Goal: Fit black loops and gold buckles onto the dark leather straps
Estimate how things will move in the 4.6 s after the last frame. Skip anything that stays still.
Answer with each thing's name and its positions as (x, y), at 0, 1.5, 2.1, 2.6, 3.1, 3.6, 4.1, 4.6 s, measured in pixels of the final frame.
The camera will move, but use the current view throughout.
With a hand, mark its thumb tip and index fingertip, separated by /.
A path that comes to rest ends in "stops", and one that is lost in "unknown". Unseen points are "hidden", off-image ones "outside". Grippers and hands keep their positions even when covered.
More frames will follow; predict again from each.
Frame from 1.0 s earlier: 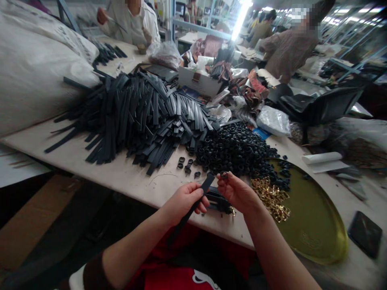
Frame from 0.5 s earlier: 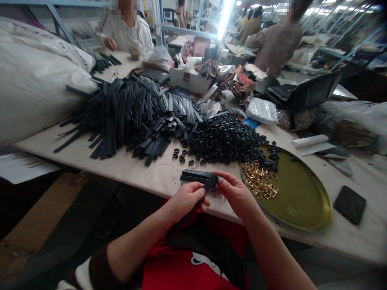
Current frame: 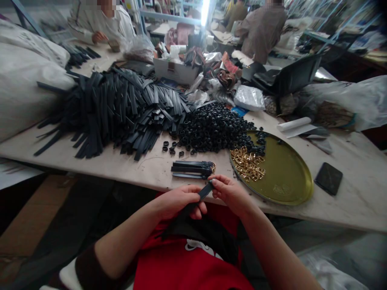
dark leather strap: (198, 199) (208, 173) (198, 177) (201, 182) (203, 181) (203, 192) (204, 199) (208, 186)
gold buckle: hidden (214, 177) (212, 179) (210, 178) (202, 190) (200, 196) (201, 199) (205, 186)
left hand: (202, 199)/(209, 199) (215, 179)/(213, 180) (197, 180)/(198, 186) (200, 183)/(202, 191) (202, 185)/(199, 190) (204, 197)/(201, 202) (206, 201)/(199, 208) (209, 189)/(201, 194)
right hand: (212, 181)/(209, 180) (215, 180)/(218, 184) (212, 178)/(213, 174) (212, 178)/(208, 172) (206, 182)/(204, 185) (206, 192)/(204, 196) (206, 197)/(208, 201) (208, 186)/(211, 190)

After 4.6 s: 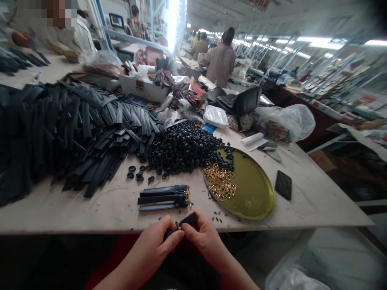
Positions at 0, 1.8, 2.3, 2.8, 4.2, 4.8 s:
dark leather strap: (182, 224) hidden hidden (182, 190) (171, 222) (176, 240)
gold buckle: (178, 226) hidden hidden hidden (182, 218) (199, 233)
black loop: hidden hidden hidden hidden (182, 224) (182, 240)
right hand: (181, 226)/(185, 228) (223, 167)/(218, 166) (220, 171)/(217, 169) (206, 178)/(205, 174) (183, 220)/(177, 220) (185, 235)/(186, 228)

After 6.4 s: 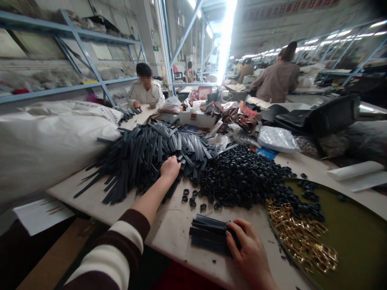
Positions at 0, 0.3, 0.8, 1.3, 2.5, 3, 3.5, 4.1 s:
dark leather strap: (213, 223) (212, 218) (215, 213) stops
dark leather strap: hidden hidden (199, 245) outside (214, 269) (219, 272) (233, 277) (240, 289)
black loop: hidden hidden hidden hidden hidden (248, 216) (257, 271) (255, 282)
left hand: (179, 162)/(176, 160) (182, 162)/(177, 158) (186, 284)/(189, 272) outside (227, 248)/(232, 246) (224, 266)/(231, 264) (232, 285)/outside outside
right hand: (229, 232)/(227, 222) (225, 223)/(224, 212) (240, 234)/(232, 228) (260, 248)/(256, 247) (244, 205)/(244, 202) (251, 217)/(249, 216) (261, 272)/(254, 259) (257, 283)/(250, 272)

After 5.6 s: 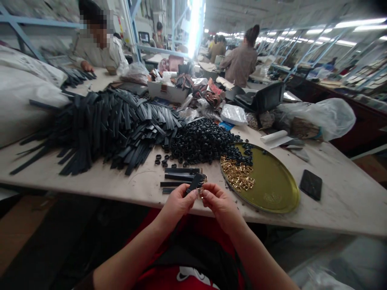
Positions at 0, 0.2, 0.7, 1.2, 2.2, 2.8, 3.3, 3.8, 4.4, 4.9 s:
dark leather strap: (192, 187) (191, 190) (189, 201) (194, 203) (197, 210) (197, 208) (196, 212) (193, 187) (196, 185) (195, 202)
gold buckle: (201, 194) (199, 198) (202, 194) (194, 201) (196, 211) (195, 209) (193, 211) hidden hidden hidden
black loop: hidden hidden hidden hidden hidden hidden hidden (210, 161) (204, 182) (200, 199)
left hand: (199, 190)/(197, 194) (198, 195)/(198, 198) (189, 201)/(192, 208) (195, 206)/(197, 205) (199, 214)/(195, 219) (198, 211)/(195, 217) (200, 216)/(189, 222) (196, 188)/(195, 193) (199, 185)/(200, 190) (200, 205)/(201, 213)
right hand: (204, 192)/(203, 188) (203, 202)/(201, 187) (205, 192)/(205, 194) (196, 203)/(195, 195) (203, 204)/(201, 211) (202, 204)/(200, 210) (197, 213)/(199, 215) (212, 160)/(213, 163) (206, 179)/(207, 182) (201, 200)/(201, 200)

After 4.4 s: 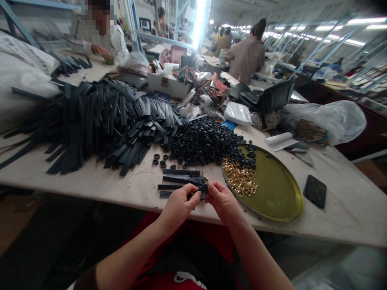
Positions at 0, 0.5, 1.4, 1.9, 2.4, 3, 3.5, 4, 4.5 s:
dark leather strap: (197, 192) (196, 210) (191, 209) (197, 217) (196, 232) (196, 233) (195, 190) (178, 184) (179, 185)
gold buckle: hidden hidden (202, 205) (215, 215) hidden hidden hidden hidden hidden
black loop: (206, 188) (202, 209) (200, 213) (200, 217) hidden hidden hidden hidden hidden
left hand: (201, 192)/(201, 197) (202, 216)/(202, 224) (197, 210)/(192, 209) (200, 222)/(198, 221) (198, 240)/(199, 234) (197, 240)/(201, 239) (195, 194)/(193, 199) (149, 135)/(146, 133) (148, 170)/(149, 176)
right hand: (209, 186)/(209, 189) (203, 211)/(202, 209) (202, 212)/(200, 212) (203, 212)/(207, 207) (199, 233)/(202, 232) (201, 231)/(197, 232) (199, 189)/(195, 188) (191, 179)/(191, 174) (196, 185)/(190, 181)

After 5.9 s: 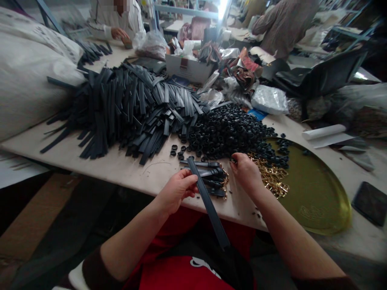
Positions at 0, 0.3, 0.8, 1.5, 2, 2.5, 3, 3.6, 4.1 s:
dark leather strap: (207, 201) (204, 191) (208, 226) (191, 206) (196, 212) (192, 214) (191, 216) (190, 232) (192, 235)
black loop: (233, 160) (244, 201) (240, 218) (239, 204) (239, 196) hidden hidden hidden hidden
left hand: (198, 178)/(197, 178) (192, 181)/(188, 175) (224, 235)/(215, 228) (209, 200)/(206, 199) (215, 207)/(213, 204) (211, 209)/(206, 205) (212, 211)/(208, 208) (209, 225)/(206, 220) (211, 230)/(210, 226)
right hand: (232, 162)/(231, 158) (248, 201)/(242, 194) (246, 220)/(240, 210) (245, 206)/(245, 204) (238, 211)/(236, 199) (263, 200)/(261, 192) (247, 192)/(244, 194) (238, 225)/(234, 220) (249, 224)/(247, 220)

